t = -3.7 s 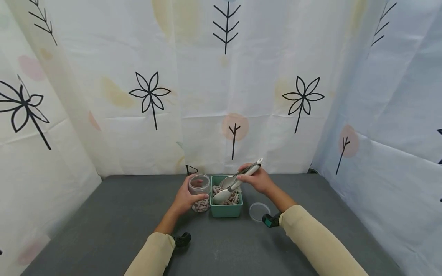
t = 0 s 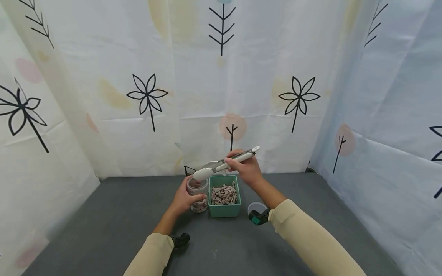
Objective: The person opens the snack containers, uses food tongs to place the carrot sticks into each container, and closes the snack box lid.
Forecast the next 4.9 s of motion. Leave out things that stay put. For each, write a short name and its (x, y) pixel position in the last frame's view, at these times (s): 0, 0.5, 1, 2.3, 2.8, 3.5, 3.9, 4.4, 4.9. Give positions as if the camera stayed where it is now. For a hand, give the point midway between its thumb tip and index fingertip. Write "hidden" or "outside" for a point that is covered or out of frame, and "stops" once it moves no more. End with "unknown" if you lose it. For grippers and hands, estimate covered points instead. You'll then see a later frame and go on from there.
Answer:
white and steel food tongs: (226, 163) (241, 163) (246, 173) (244, 181) (246, 179) (243, 181) (241, 183) (242, 183) (245, 176)
right hand: (225, 159) (241, 158) (245, 167) (242, 177) (245, 176) (240, 180) (240, 180) (240, 179) (243, 173)

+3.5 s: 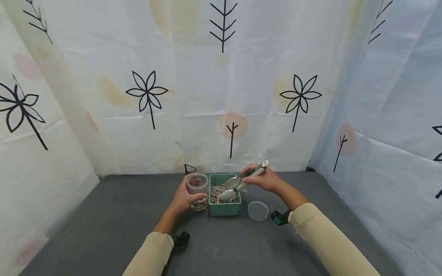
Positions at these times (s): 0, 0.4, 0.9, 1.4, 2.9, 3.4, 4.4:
white and steel food tongs: (244, 180) (242, 182) (243, 182) (245, 175) (246, 169) (246, 160) (223, 164)
bunch of pale snack sticks: hidden hidden hidden hidden (224, 178) (221, 170) (198, 180)
right hand: (241, 179) (240, 179) (241, 178) (244, 172) (243, 167) (244, 157) (220, 162)

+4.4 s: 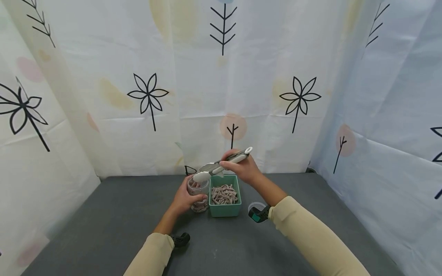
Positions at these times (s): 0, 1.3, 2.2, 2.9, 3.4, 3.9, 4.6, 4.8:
white and steel food tongs: (223, 165) (242, 177) (237, 182) (239, 180) (242, 171) (242, 160) (225, 160) (223, 164)
bunch of pale snack sticks: hidden hidden hidden (220, 187) (221, 179) (219, 167) (200, 164) (199, 169)
right hand: (220, 163) (241, 173) (235, 179) (236, 177) (240, 168) (240, 157) (224, 157) (221, 161)

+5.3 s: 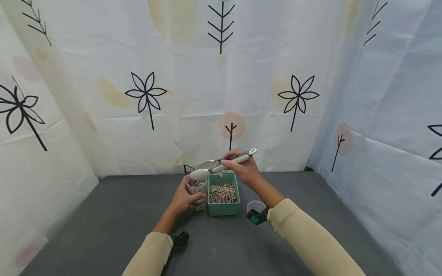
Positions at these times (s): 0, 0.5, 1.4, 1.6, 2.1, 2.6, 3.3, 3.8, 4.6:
white and steel food tongs: (223, 164) (237, 163) (245, 174) (244, 176) (241, 179) (241, 181) (244, 175) (243, 163) (221, 160)
bunch of pale snack sticks: hidden hidden hidden hidden hidden hidden (224, 185) (221, 172) (197, 167)
right hand: (222, 161) (237, 160) (242, 172) (240, 176) (238, 177) (239, 178) (242, 171) (241, 160) (219, 156)

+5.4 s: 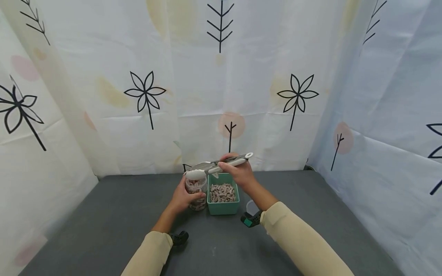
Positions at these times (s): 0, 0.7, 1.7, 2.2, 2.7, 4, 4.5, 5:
white and steel food tongs: (219, 166) (220, 166) (229, 164) (245, 164) (245, 174) (236, 178) (237, 177) (244, 173)
right hand: (218, 163) (220, 164) (228, 161) (244, 161) (244, 172) (235, 175) (236, 174) (243, 169)

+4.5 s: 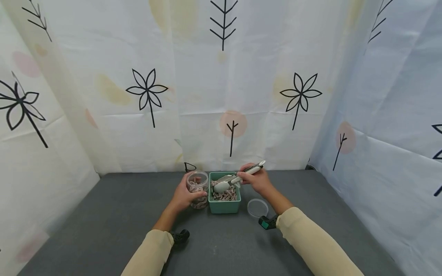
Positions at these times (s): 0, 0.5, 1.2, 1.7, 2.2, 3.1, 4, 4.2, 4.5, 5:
white and steel food tongs: (239, 176) (246, 172) (243, 159) (228, 162) (227, 163) (245, 169) (239, 180) stops
bunch of pale snack sticks: (219, 183) (223, 178) (212, 165) (198, 169) (197, 178) hidden hidden hidden hidden hidden
right hand: (238, 173) (245, 168) (243, 154) (227, 158) (227, 159) (246, 165) (237, 178) stops

